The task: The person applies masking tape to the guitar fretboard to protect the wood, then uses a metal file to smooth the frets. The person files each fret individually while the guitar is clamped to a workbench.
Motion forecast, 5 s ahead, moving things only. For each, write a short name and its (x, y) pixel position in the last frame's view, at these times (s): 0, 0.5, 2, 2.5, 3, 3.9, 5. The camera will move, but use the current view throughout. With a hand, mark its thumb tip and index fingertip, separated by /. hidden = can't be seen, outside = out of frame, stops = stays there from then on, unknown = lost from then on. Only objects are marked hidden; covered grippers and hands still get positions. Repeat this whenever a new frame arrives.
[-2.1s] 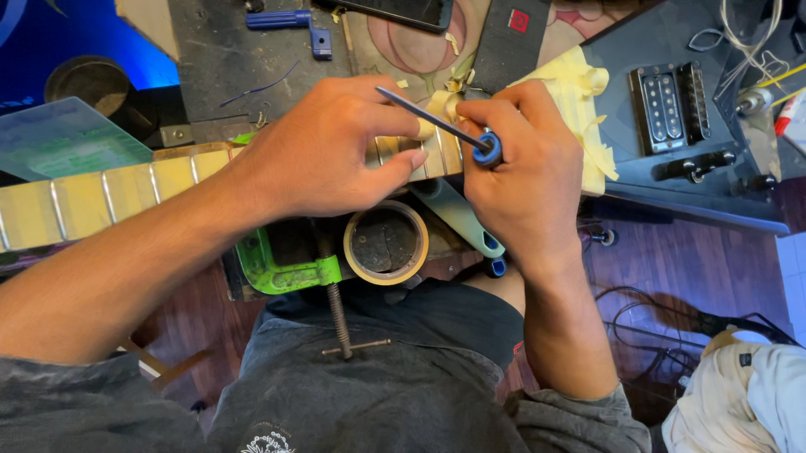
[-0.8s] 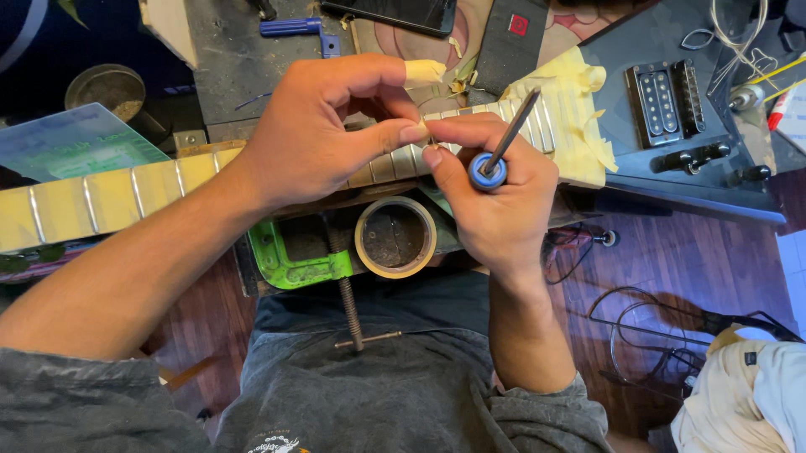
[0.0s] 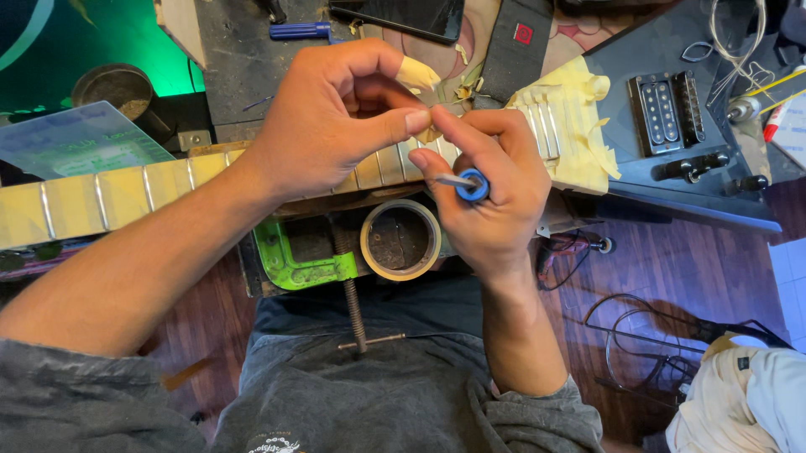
metal file with blue and black handle: (471, 184) (584, 152) (539, 152) (587, 185) (610, 199) (546, 231) (629, 233)
narrow curled strip of masking tape: (428, 132) (511, 109) (489, 124) hidden hidden (461, 174) hidden
left hand: (430, 122)/(426, 92) (421, 109)/(422, 113) (479, 200)/(487, 118) (554, 200)/(546, 173) (522, 179)/(553, 188) (464, 195)/(466, 181) (402, 101)/(405, 69)
right hand: (420, 147)/(438, 113) (527, 105)/(528, 98) (483, 133)/(497, 121) (509, 199)/(523, 200) (577, 193)/(536, 166) (503, 197)/(491, 189) (608, 198)/(578, 245)

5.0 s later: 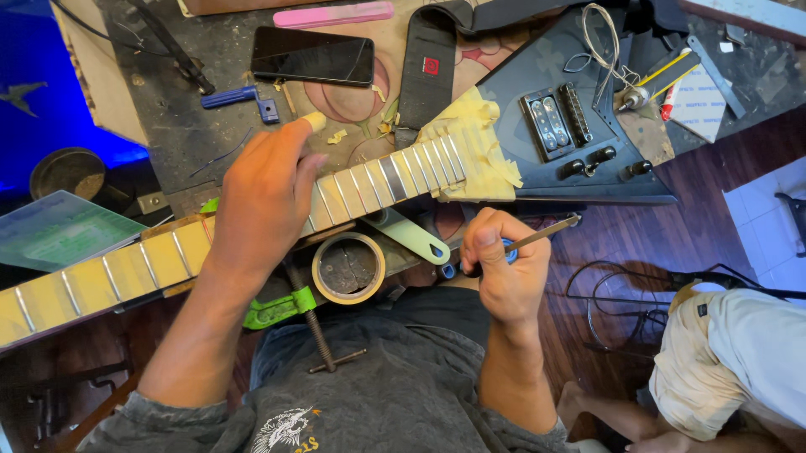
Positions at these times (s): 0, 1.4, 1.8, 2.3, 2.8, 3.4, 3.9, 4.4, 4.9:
metal file with blue and black handle: (508, 249) (473, 263) (462, 273) (459, 263) (441, 226) stops
narrow curled strip of masking tape: hidden (443, 213) (414, 238) (408, 231) (392, 192) (393, 181) stops
left hand: (318, 159)/(312, 136) (419, 255)/(421, 223) (422, 262)/(397, 222) (393, 218)/(387, 200) (389, 162)/(373, 149) (386, 154)/(371, 136) (385, 151)/(371, 132) (387, 153)/(375, 132) (390, 152)/(383, 125)
right hand: (482, 226)/(476, 261) (445, 225)/(444, 220) (416, 245)/(422, 237) (420, 244)/(415, 248) (402, 210)/(414, 213) (406, 202)/(418, 205) stops

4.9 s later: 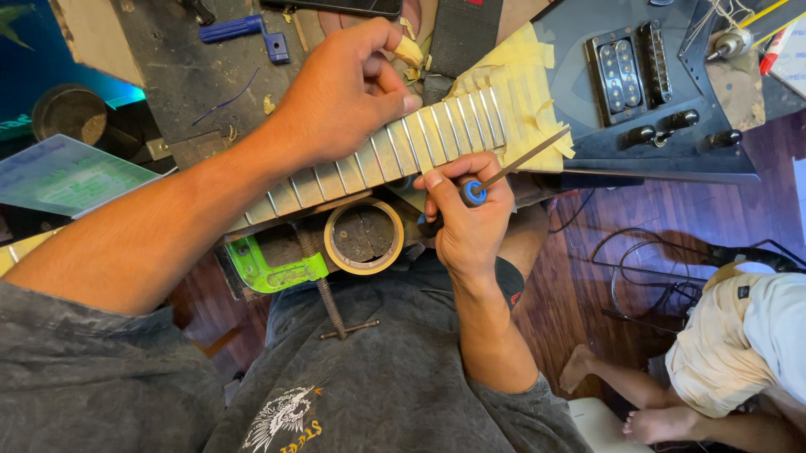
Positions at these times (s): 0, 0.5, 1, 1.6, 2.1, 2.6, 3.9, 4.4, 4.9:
metal file with blue and black handle: (475, 191) (474, 195) (537, 218) (616, 206) (534, 269) (449, 284) (559, 279) stops
roll of masking tape: (364, 235) (364, 235) (364, 235) (364, 235) (364, 235) (384, 240) (522, 239) (515, 254) (511, 257)
narrow curled strip of masking tape: (418, 142) (420, 141) (489, 171) (603, 171) (599, 180) stops
left hand: (418, 104)/(410, 68) (418, 102)/(412, 68) (433, 109)/(432, 85) (424, 92)/(424, 77) (423, 87)/(422, 80) (409, 73)/(406, 71) (465, 271)/(494, 265) (491, 287)/(514, 236) (490, 292)/(507, 235)
right hand: (432, 171)/(450, 176) (434, 172)/(452, 179) (501, 184)/(517, 192) (598, 166)/(606, 188) (491, 237)/(513, 230) (409, 280)/(406, 268) (577, 258)/(548, 255) (573, 259)/(545, 266) (565, 261)/(542, 269)

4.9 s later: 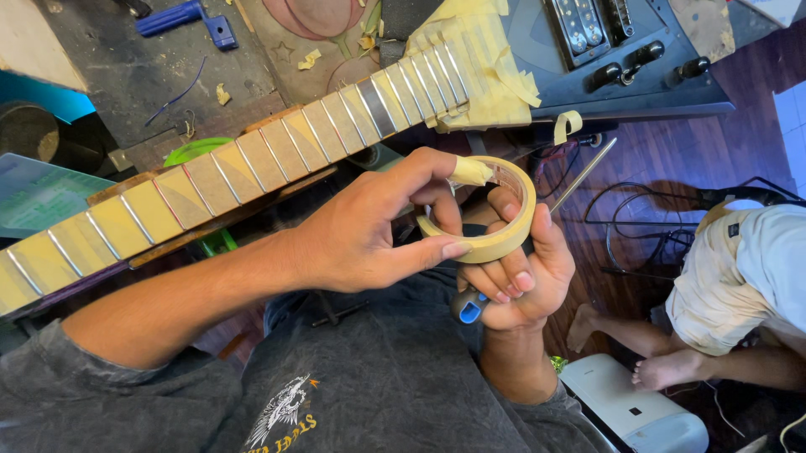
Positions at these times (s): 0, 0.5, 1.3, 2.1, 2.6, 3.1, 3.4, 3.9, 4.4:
metal file with blue and black handle: (531, 230) (551, 255) (553, 281) (512, 269) (479, 273) (465, 251) (466, 246) stops
roll of masking tape: (479, 209) (524, 189) (537, 204) (487, 209) (418, 248) (404, 201) (397, 192) stops
left hand: (460, 246)/(470, 184) (468, 222)/(463, 199) (452, 218)/(452, 211) (432, 216)/(414, 199) (379, 216)/(357, 187) (357, 73)/(346, 58) (368, 56)/(355, 40) (371, 59)/(358, 47) (374, 60)/(347, 71)
right hand: (539, 209)/(515, 220) (573, 238)/(548, 224) (549, 265)/(538, 248) (513, 275)/(477, 261) (445, 308)/(438, 270) (422, 237)/(410, 234) (428, 230)/(415, 209) (435, 236)/(418, 207) (436, 234)/(418, 211)

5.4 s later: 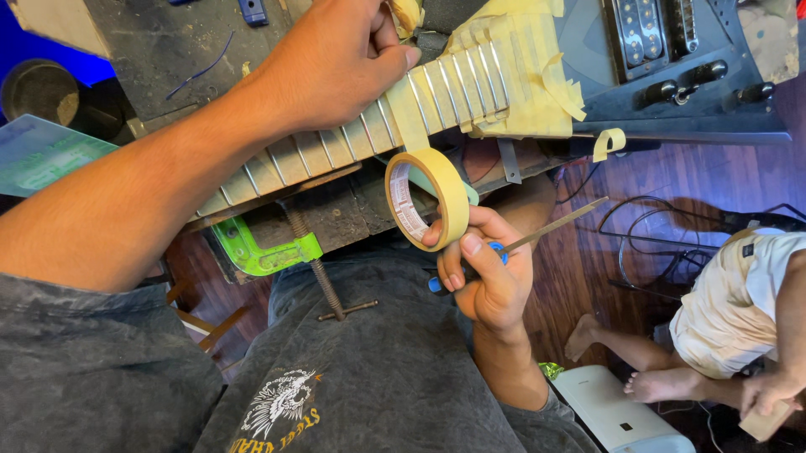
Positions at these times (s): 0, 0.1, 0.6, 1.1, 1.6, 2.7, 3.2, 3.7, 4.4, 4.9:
metal file with blue and black handle: (497, 253) (498, 253) (498, 255) (495, 254) (484, 246) (576, 247) (511, 179) (497, 191) (508, 62) (481, 25)
roll of masking tape: (427, 199) (427, 199) (427, 199) (426, 199) (424, 189) (420, 186) (422, 192) (425, 236) (352, 213) (349, 221)
snap-off cutter blade: (509, 161) (509, 161) (509, 161) (509, 161) (509, 161) (526, 207) (437, 154) (432, 123) (424, 65) (366, 20)
left hand: (412, 53)/(380, 73) (412, 54)/(380, 72) (414, 32)/(396, 20) (416, 73)/(420, 31) (399, 25)/(378, 3) (444, 218)/(418, 231) (446, 224)/(419, 236) (445, 273)/(413, 283) (368, 238)/(371, 255) (395, 206)/(351, 219)
right hand: (467, 237)/(447, 224) (466, 238)/(447, 223) (465, 240)/(446, 223) (466, 238)/(445, 227) (452, 230)/(442, 213) (543, 221)/(544, 217) (481, 140)/(469, 139) (474, 168)/(449, 157) (447, 90)/(449, 69) (405, 48)/(412, 35)

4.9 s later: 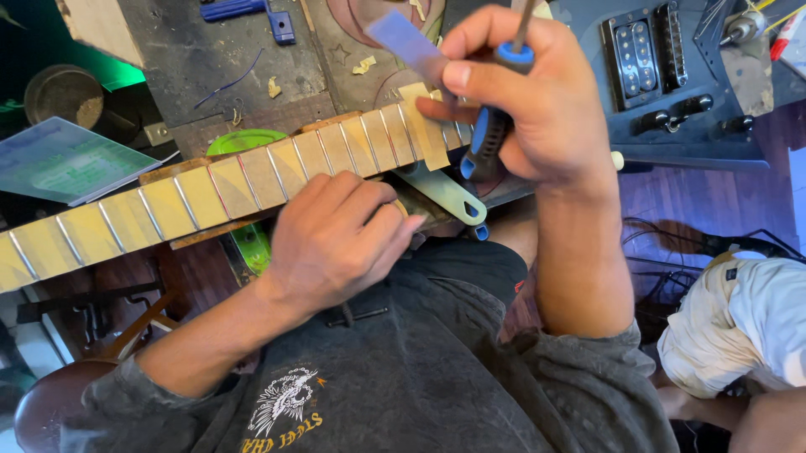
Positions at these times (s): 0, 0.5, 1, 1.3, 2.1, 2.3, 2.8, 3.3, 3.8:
metal file with blue and black handle: (514, 57) (543, 168) (512, 174) (504, 174) (494, 188) (503, 218) (535, 269) (565, 276) (560, 230)
snap-off cutter blade: (411, 48) (480, 125) (447, 132) (445, 129) (448, 143) (451, 161) (481, 226) (510, 234) (516, 195)
left hand: (424, 215)/(382, 226) (405, 164)/(377, 156) (408, 164)/(379, 139) (408, 163)/(377, 140) (412, 161)/(382, 134) (411, 161)/(383, 132) (429, 152)/(421, 163) (411, 134)/(418, 139) unknown
right hand: (445, 73)/(451, 62) (488, 157)/(498, 153) (467, 159)/(460, 125) (465, 157)/(459, 123) (475, 171)/(446, 139) (483, 200)/(462, 165) (510, 251)/(490, 225) (530, 256)/(523, 227) (530, 211)/(525, 192)

